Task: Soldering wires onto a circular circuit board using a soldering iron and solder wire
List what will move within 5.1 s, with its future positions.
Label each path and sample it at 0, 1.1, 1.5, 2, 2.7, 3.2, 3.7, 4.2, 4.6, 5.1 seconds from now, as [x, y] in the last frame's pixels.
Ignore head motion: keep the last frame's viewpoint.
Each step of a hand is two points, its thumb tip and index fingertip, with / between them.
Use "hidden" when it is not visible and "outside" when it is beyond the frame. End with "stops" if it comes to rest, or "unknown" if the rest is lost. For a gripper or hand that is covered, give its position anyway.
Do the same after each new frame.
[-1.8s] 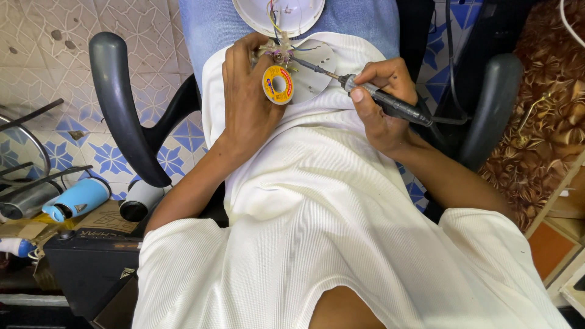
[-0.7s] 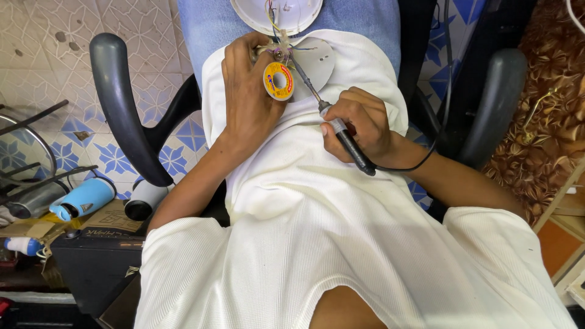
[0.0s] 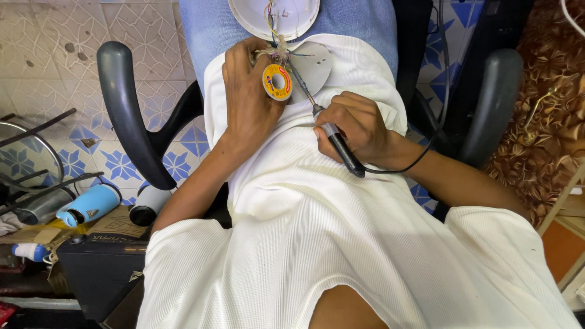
black and grey soldering iron: [324, 119] [330, 116] [324, 115] [323, 114] [332, 109] [335, 108] [337, 111] [332, 110] stops
yellow solder wire spool: [277, 82] [277, 83] [271, 83] [266, 83] [266, 83] [266, 83] [264, 82] stops
left hand: [280, 84]/[277, 67] [282, 86]/[278, 69] [274, 88]/[273, 69] [274, 87]/[273, 68] [274, 85]/[271, 71] [275, 87]/[274, 64] [271, 85]/[272, 68] [271, 84]/[267, 73] [272, 82]/[266, 74] [270, 84]/[268, 67]
right hand: [315, 126]/[323, 122] [323, 121]/[331, 118] [317, 122]/[324, 121] [314, 121]/[322, 119] [326, 115]/[332, 110] [328, 115]/[336, 107] [332, 120]/[339, 110] [327, 119]/[334, 109] stops

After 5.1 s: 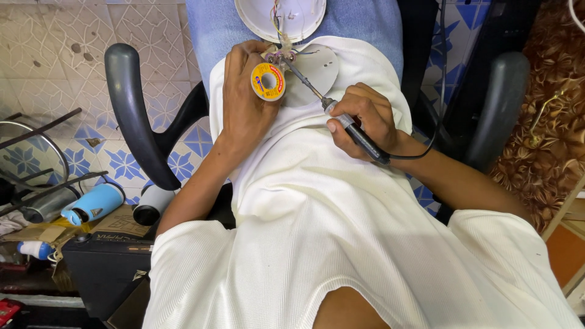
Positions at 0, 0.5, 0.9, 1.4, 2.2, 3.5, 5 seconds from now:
left hand: [275, 86]/[273, 69] [272, 81]/[269, 73] [277, 86]/[276, 68] [273, 86]/[274, 70] [273, 84]/[270, 74] [270, 89]/[271, 73] [270, 87]/[267, 79]

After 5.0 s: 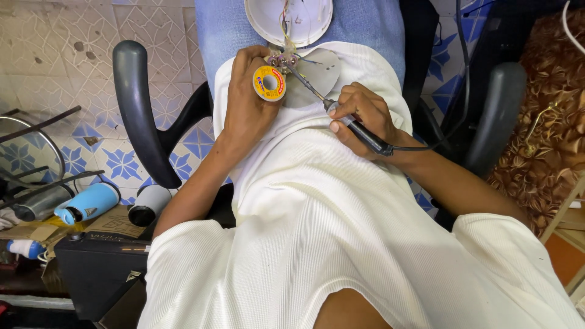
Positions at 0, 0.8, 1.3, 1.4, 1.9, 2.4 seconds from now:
black and grey soldering iron: [337, 111] [351, 115] [348, 113] stops
right hand: [333, 121]/[336, 115] [346, 125]/[348, 116] [343, 123]/[346, 115] stops

